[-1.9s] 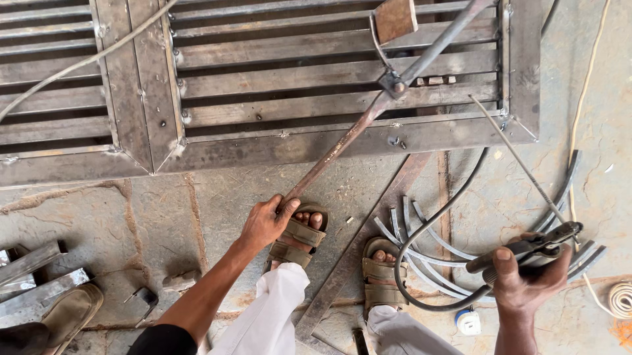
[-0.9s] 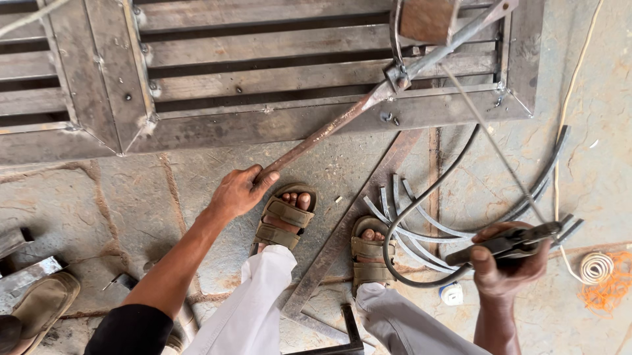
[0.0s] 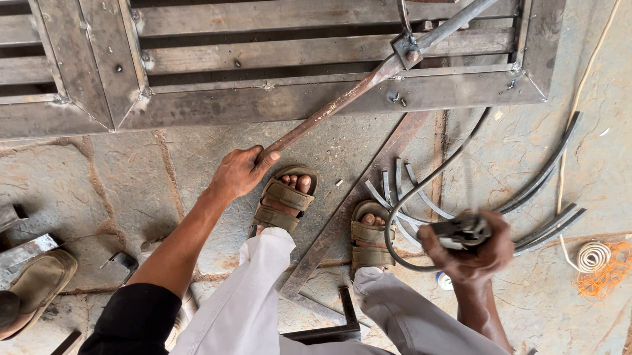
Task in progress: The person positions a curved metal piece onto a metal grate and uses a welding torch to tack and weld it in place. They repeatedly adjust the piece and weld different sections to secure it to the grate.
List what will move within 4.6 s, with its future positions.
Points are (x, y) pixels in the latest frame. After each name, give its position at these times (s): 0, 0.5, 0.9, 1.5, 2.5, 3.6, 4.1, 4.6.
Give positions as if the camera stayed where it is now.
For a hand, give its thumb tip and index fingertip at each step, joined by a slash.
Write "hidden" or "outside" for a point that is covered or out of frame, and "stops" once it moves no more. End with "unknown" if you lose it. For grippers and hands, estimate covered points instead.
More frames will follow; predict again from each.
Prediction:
long metal rod tool with curved rusty plate: (383, 72) (385, 73) (369, 67) (373, 63) (477, 89) (515, 83) (518, 80) (516, 85)
black welding electrode holder with rod: (458, 233) (523, 225) (508, 240) (498, 259) (533, 279) (552, 249) (541, 220) (555, 240)
left hand: (277, 157)/(260, 172) (282, 156)/(264, 164) (279, 151)/(259, 151) (274, 151)/(254, 146) (352, 121)/(322, 116) (391, 86)/(361, 74) stops
right hand: (429, 231)/(472, 216) (490, 217)/(528, 230) (475, 230)/(506, 246) (476, 257)/(516, 246) (533, 270)/(561, 268) (550, 236)/(582, 241) (528, 205)/(577, 209) (546, 225)/(576, 230)

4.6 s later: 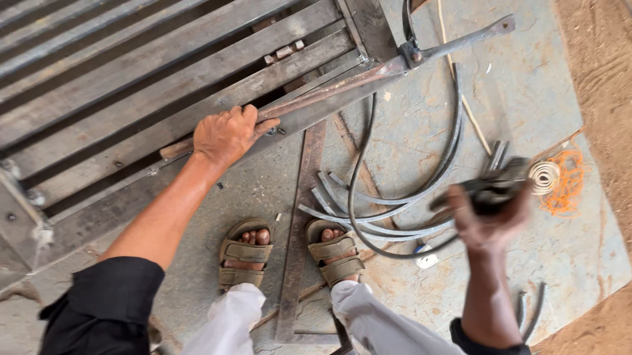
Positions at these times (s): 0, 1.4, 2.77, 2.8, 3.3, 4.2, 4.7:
long metal rod tool with curved rusty plate: (379, 72) (364, 86) (376, 87) (377, 87) (374, 88) stops
black welding electrode holder with rod: (488, 189) (463, 246) stops
left hand: (276, 124)/(243, 128) (260, 109)/(236, 108) (266, 124)/(239, 118) stops
right hand: (460, 190)/(493, 178) (423, 96)/(427, 89) (488, 94)/(484, 97) (487, 94)/(483, 98) (472, 109)/(470, 111) (470, 114)/(465, 113) (473, 109)/(466, 108)

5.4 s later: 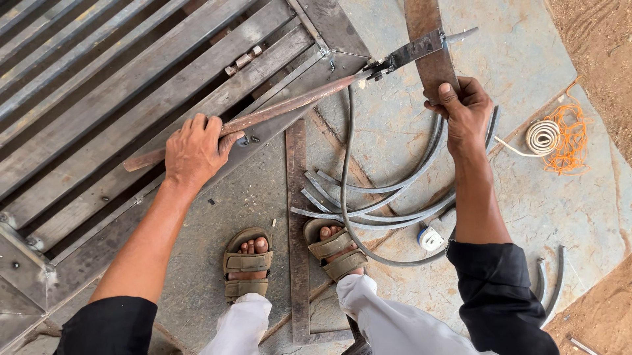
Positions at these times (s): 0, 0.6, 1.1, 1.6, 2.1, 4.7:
long metal rod tool with curved rusty plate: (342, 83) (343, 85) (317, 121) (275, 149) (258, 151) (254, 143)
left hand: (243, 136)/(213, 133) (234, 129)/(218, 113) (214, 131)/(200, 113) (168, 130)/(150, 104) (156, 144)/(135, 123) unknown
right hand: (444, 83)/(444, 83) (391, 104)/(396, 95) (341, 147)/(343, 132) (287, 176)/(293, 162) (288, 199)/(285, 173) (329, 152)/(326, 144)

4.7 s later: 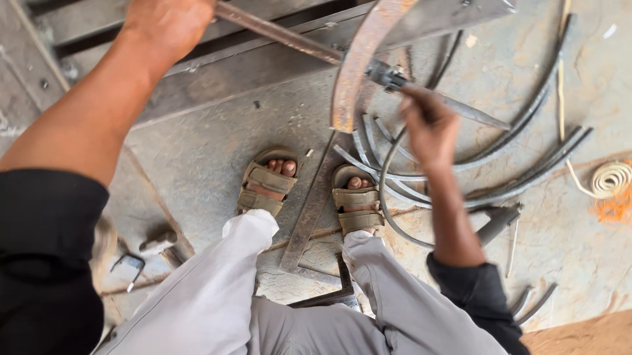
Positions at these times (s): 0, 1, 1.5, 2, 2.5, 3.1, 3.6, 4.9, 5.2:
long metal rod tool with curved rusty plate: (331, 56) (362, 71) (366, 61) (364, 63) (360, 58) (363, 55) (363, 53) (359, 49) (352, 51)
right hand: (403, 103)/(404, 92) (440, 125)/(441, 141) (443, 131)/(445, 143) (443, 130)/(446, 138) (446, 123)/(446, 132) (455, 110)/(448, 137) (441, 118)/(446, 119) (419, 120)/(449, 104) (409, 119)/(452, 94)

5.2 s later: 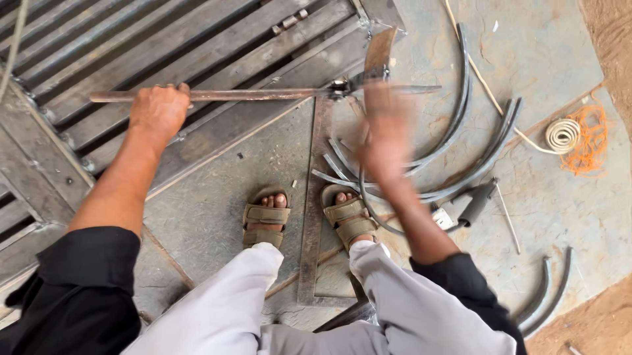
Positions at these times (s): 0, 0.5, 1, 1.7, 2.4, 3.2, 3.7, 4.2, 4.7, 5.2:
long metal rod tool with curved rusty plate: (306, 94) (301, 96) (283, 92) (283, 95) (283, 94) (280, 95) (278, 92) (277, 91) (272, 94) (279, 88)
left hand: (180, 101)/(182, 93) (174, 102)/(178, 89) (170, 100)/(173, 90) (171, 102)/(175, 89) (170, 103)/(178, 87) (166, 102)/(174, 84) (166, 92)/(171, 79) (167, 93)/(171, 81) stops
right hand: (357, 126)/(381, 94) (378, 120)/(388, 100) (295, 131)/(297, 113) (342, 102)/(337, 90) (334, 101)/(328, 90) (349, 104)/(354, 102) (327, 147)/(333, 146) (329, 143)/(336, 139) (328, 124)/(335, 127) (296, 130)/(313, 132)

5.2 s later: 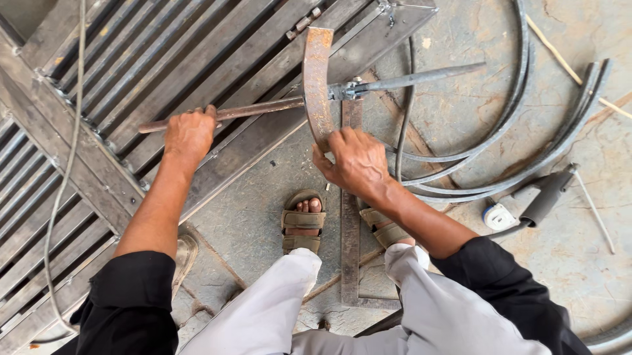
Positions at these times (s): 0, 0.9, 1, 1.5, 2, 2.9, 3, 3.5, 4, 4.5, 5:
long metal rod tool with curved rusty plate: (301, 102) (326, 96) (326, 97) (326, 97) (325, 98) (326, 99) (328, 97) (328, 96) (328, 96) (331, 95) (333, 96)
left hand: (204, 121)/(208, 111) (207, 122)/(210, 115) (206, 123)/(210, 113) (207, 122)/(211, 114) (206, 123)/(211, 113) (211, 121)/(212, 114) (211, 120)/(214, 111) (211, 123)/(215, 111) (211, 122)/(215, 109) (212, 122)/(217, 110) (218, 121)/(216, 117)
right hand: (315, 148)/(333, 148) (418, 110)/(422, 118) (417, 111)/(420, 117) (418, 113)/(418, 120) (408, 115)/(415, 116) (411, 112)/(420, 108) (417, 111)/(425, 111) (411, 115)/(423, 118) (412, 114)/(421, 117) (415, 113)/(422, 116) (414, 105)/(419, 102)

